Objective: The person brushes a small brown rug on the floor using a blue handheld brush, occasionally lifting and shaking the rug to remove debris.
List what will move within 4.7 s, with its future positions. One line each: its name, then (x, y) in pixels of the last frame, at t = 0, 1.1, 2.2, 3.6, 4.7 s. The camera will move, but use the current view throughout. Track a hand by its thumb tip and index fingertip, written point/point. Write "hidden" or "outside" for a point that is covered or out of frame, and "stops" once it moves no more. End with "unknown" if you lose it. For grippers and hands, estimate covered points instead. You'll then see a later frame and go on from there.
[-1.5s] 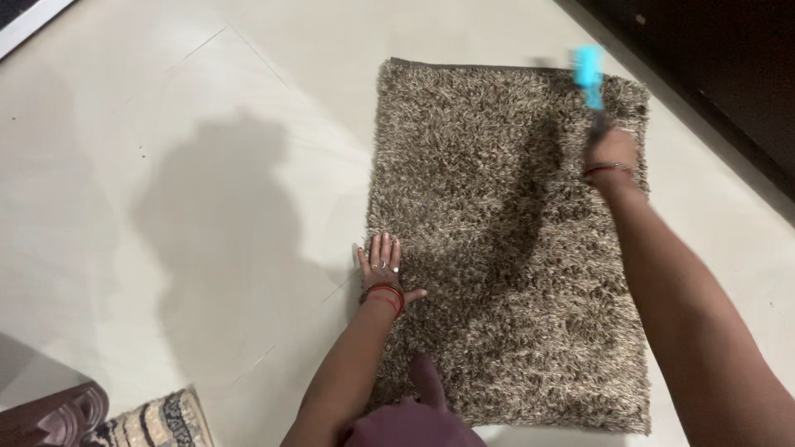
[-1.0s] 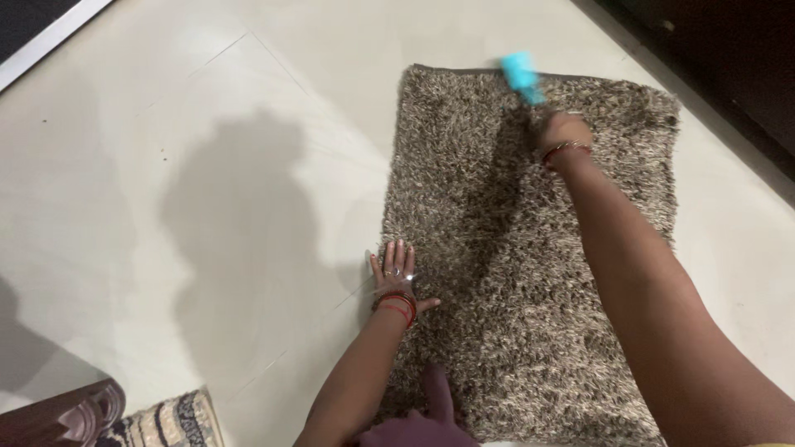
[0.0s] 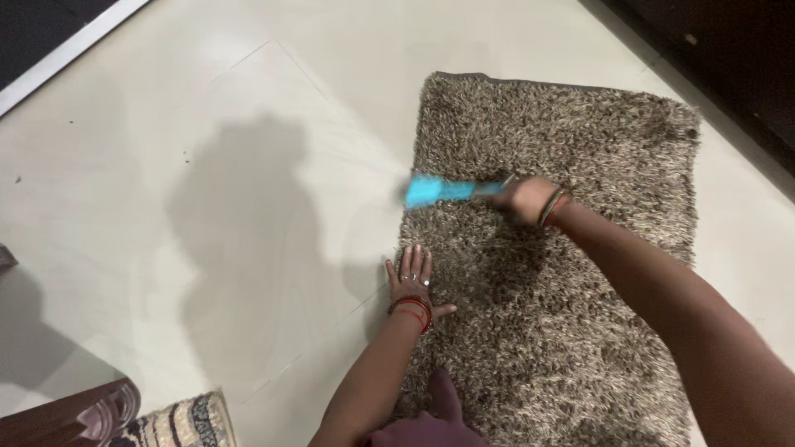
blue handheld brush: (450, 190) (461, 230) (710, 154) (593, 218) (709, 325)
left hand: (454, 313)/(428, 253) (456, 311)/(429, 252) (461, 311)/(434, 253) (465, 310)/(436, 250) (470, 365)/(459, 296)
right hand: (513, 208)/(495, 200) (524, 246)/(517, 246) (712, 200)/(714, 193) (612, 271)/(609, 269) (716, 377)/(713, 347)

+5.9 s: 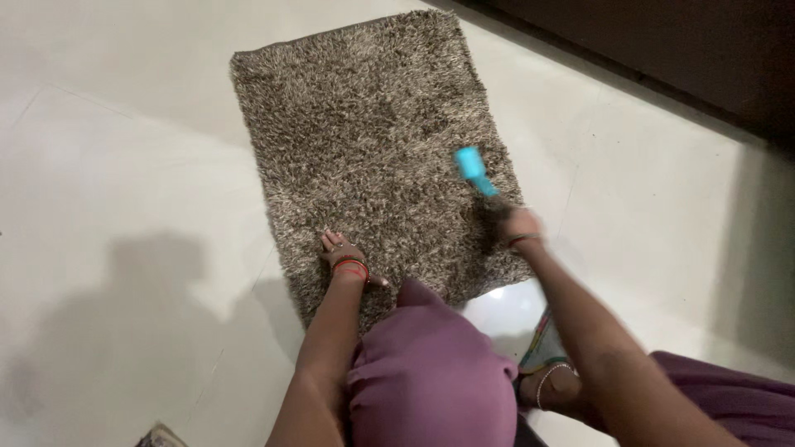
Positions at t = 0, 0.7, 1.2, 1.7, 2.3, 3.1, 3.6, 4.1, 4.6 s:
blue handheld brush: (481, 183) (504, 170) (438, 205) (393, 253) (406, 269) (565, 258) (512, 274) (400, 270) (407, 202)
left hand: (384, 284)/(336, 233) (372, 279)/(341, 234) (386, 283)/(337, 230) (382, 283)/(341, 234) (384, 287)/(343, 238) (389, 288)/(349, 243) (392, 288)/(350, 239) (354, 256)/(342, 231) (374, 282)/(336, 236)
right hand: (500, 217)/(498, 207) (520, 208)/(518, 188) (472, 244)/(470, 241) (444, 287)/(437, 272) (456, 299)/(450, 287) (572, 296)/(574, 280) (543, 316)/(536, 303) (486, 300)/(479, 288) (436, 242)/(430, 227)

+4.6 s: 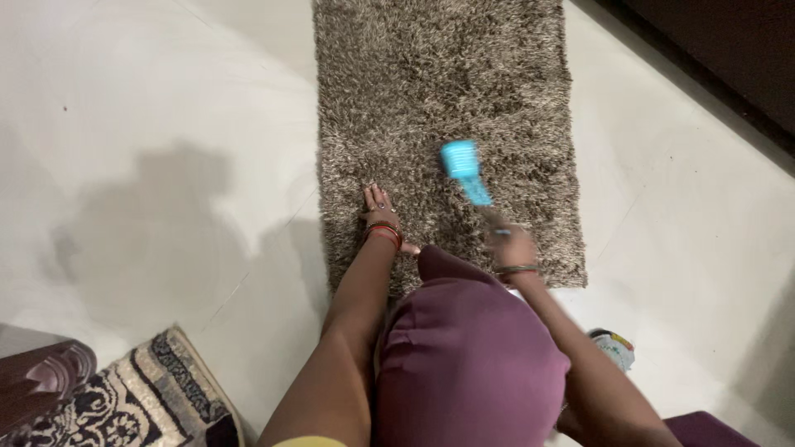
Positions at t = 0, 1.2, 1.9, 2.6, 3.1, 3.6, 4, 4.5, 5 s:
brown shaggy rug: (447, 130) (447, 130) (447, 130) (447, 130) (475, 178) (458, 172) (462, 206) (463, 160) (449, 128)
blue handheld brush: (472, 185) (580, 175) (586, 193) (608, 288) (614, 324) (690, 311) (758, 368) (721, 22) (483, 159)
left hand: (413, 255)/(386, 200) (400, 238)/(390, 193) (416, 249)/(394, 189) (407, 320)/(408, 291) (414, 320)/(404, 311) (349, 337)/(349, 323) (371, 394)/(371, 368) (306, 130)/(297, 110) (334, 154)/(312, 149)
right hand: (491, 233)/(488, 217) (581, 208)/(585, 194) (577, 224)/(585, 211) (565, 308)/(546, 299) (578, 336)/(561, 324) (628, 309)/(604, 293) (679, 348)/(652, 326) (627, 96)/(615, 117) (508, 194)/(505, 172)

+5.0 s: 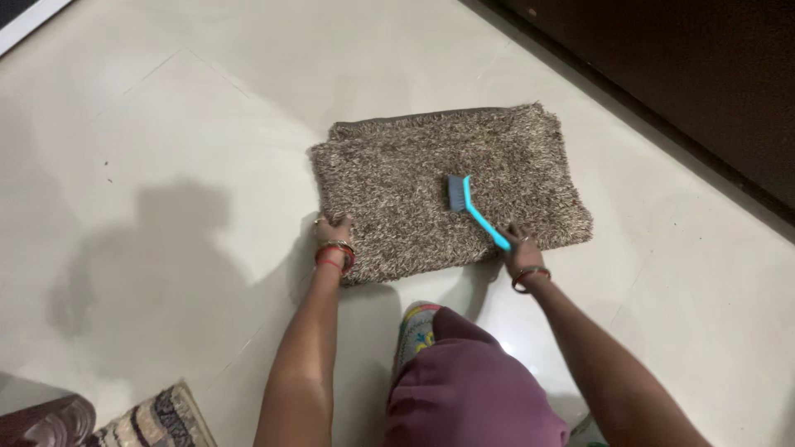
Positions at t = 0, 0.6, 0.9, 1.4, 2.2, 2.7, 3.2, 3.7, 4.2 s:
brown shaggy rug: (447, 192) (437, 241) (450, 243) (442, 241) (453, 213) stops
blue handheld brush: (478, 217) (489, 291) (515, 237) (459, 156) (511, 212) (500, 207) (480, 225) (454, 291) (455, 287)
left hand: (350, 213)/(331, 209) (357, 285)/(342, 282) (355, 238)/(334, 243) (397, 278)/(395, 267) (423, 314)/(394, 266) (404, 310)/(369, 264) (401, 302)/(369, 262) (403, 322)/(372, 261) (406, 312)/(373, 262)
right hand: (501, 247)/(498, 228) (503, 324)/(503, 310) (533, 264)/(529, 255) (506, 182)/(490, 167) (503, 242)/(507, 248) (501, 236)/(505, 239) (475, 272)/(478, 274) (491, 320)/(486, 302) (469, 329)/(470, 312)

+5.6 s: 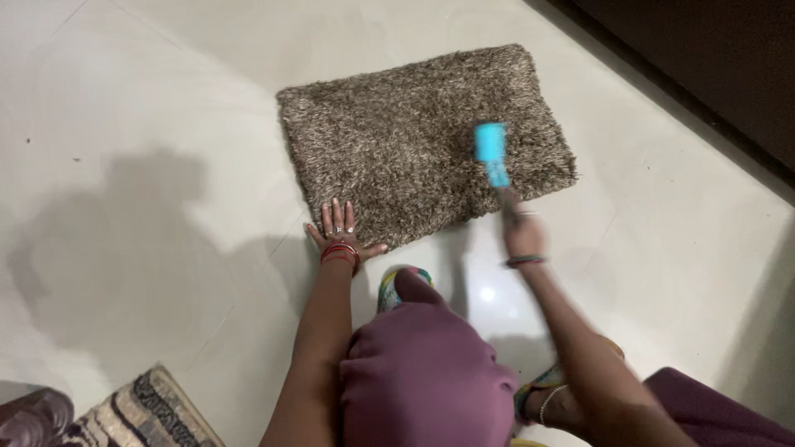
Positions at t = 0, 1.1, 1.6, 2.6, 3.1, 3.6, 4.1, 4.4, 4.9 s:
blue handheld brush: (496, 169) (553, 181) (405, 244) (588, 179) (414, 181) (485, 137) (556, 134) (468, 151) (614, 158)
right hand: (502, 213)/(505, 209) (562, 216)/(570, 219) (458, 268)/(455, 266) (590, 207)/(593, 197) (459, 210)/(460, 209) (496, 189)/(490, 173) (564, 162)/(568, 156) (490, 196)/(485, 187) (598, 177)/(604, 168)

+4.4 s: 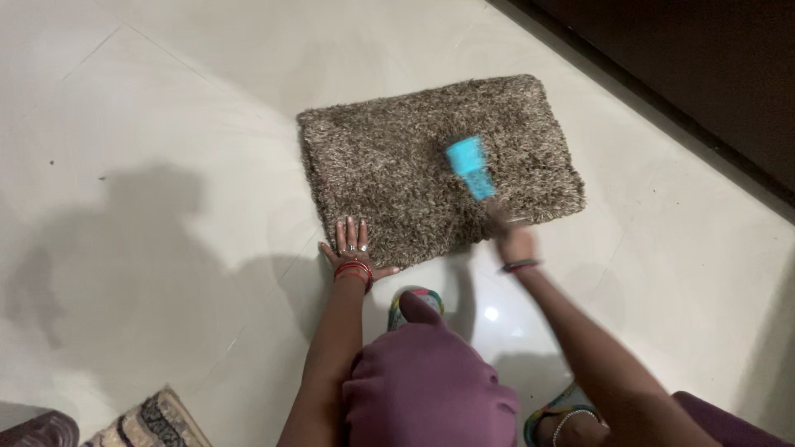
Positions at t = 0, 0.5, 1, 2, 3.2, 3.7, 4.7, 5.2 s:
brown shaggy rug: (439, 171) (439, 171) (439, 171) (439, 171) (449, 216) (434, 213) stops
blue handheld brush: (477, 180) (624, 192) (385, 201) (614, 183) (537, 241) (357, 255) (346, 164) (378, 212)
left hand: (399, 276)/(362, 222) (398, 274)/(363, 220) (394, 271)/(359, 218) (397, 270)/(362, 215) (368, 263)/(349, 240) (380, 297)/(356, 262) stops
right hand: (499, 226)/(494, 216) (608, 209)/(615, 201) (433, 231)/(431, 225) (599, 203)/(607, 194) (527, 276)/(539, 257) (401, 283)/(376, 251) (397, 179)/(394, 170) (432, 211)/(421, 205)

